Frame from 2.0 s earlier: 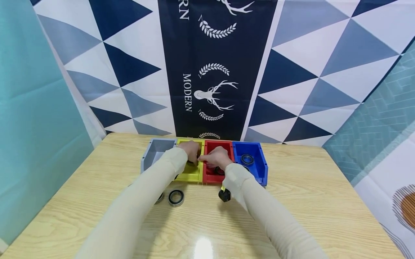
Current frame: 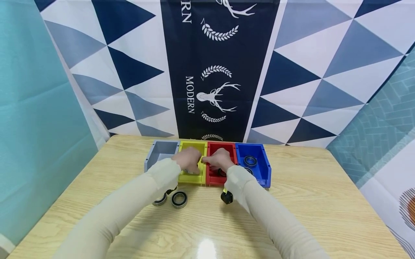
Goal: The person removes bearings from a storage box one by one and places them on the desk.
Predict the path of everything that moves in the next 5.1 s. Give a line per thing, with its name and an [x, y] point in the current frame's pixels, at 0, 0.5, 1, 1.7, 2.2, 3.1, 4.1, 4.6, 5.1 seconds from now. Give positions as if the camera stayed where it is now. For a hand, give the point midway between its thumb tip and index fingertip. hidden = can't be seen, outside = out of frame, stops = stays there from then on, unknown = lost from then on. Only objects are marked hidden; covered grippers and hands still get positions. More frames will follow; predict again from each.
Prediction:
black and silver ball bearing: [196, 172] [202, 178] [205, 198] [201, 202] [200, 199] stops
left hand: [204, 170] [210, 184] [216, 199] [212, 206] [214, 202] [215, 158] stops
right hand: [212, 162] [212, 162] [212, 162] [212, 162] [211, 162] [221, 160] [226, 172] stops

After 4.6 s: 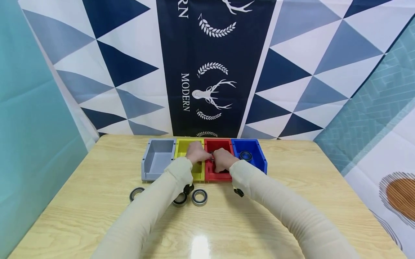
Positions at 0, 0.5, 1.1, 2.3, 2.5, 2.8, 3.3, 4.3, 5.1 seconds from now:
black and silver ball bearing: hidden hidden hidden [216, 165] [217, 168] [217, 172] [218, 182] [216, 196] [216, 199]
right hand: [224, 168] [223, 167] [221, 167] [220, 164] [220, 165] [220, 170] [220, 181] [219, 199] [217, 200]

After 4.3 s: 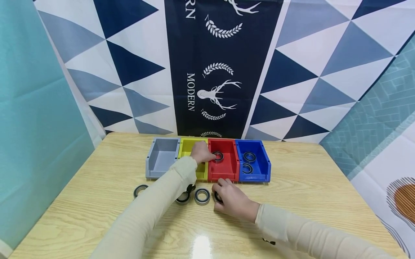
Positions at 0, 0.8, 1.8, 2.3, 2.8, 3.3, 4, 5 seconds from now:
right hand: [222, 198] [220, 199] [224, 165] [225, 156] [223, 160] [223, 161] [224, 162] [221, 158]

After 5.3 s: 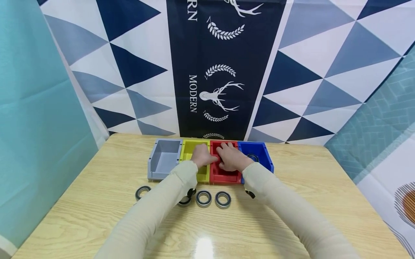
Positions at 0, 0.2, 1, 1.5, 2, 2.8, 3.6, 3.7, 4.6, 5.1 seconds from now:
black and silver ball bearing: [221, 163] [223, 163] [229, 166] [231, 176] [239, 191] [240, 200] stops
left hand: [220, 157] [220, 157] [220, 159] [220, 159] [220, 159] [220, 159] [219, 159] [219, 159] [235, 145] [249, 160]
right hand: [225, 158] [226, 158] [231, 168] [233, 178] [240, 194] [241, 203] [240, 203] [241, 202] [265, 177] [261, 169]

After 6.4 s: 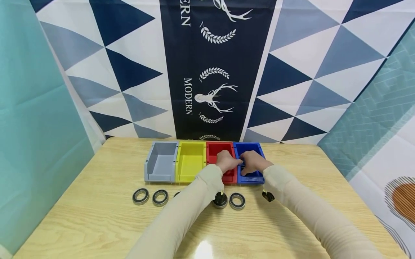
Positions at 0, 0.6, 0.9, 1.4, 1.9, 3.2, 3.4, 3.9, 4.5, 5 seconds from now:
black and silver ball bearing: [244, 170] [244, 168] [244, 167] [245, 162] [247, 162] [258, 183] [258, 187] [256, 196] [254, 199] [254, 199]
right hand: [248, 168] [249, 168] [249, 168] [250, 164] [250, 163] [260, 184] [259, 189] [258, 198] [256, 201] [255, 202]

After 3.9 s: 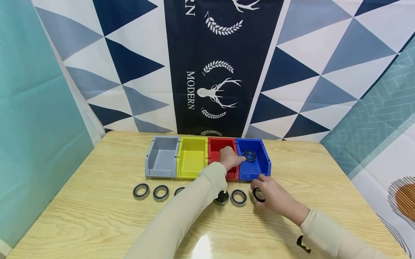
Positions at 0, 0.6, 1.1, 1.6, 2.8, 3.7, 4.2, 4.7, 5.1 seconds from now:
right hand: [261, 197] [258, 199] [257, 200] [257, 200] [258, 158] [254, 159] [251, 162] [249, 158] [250, 157]

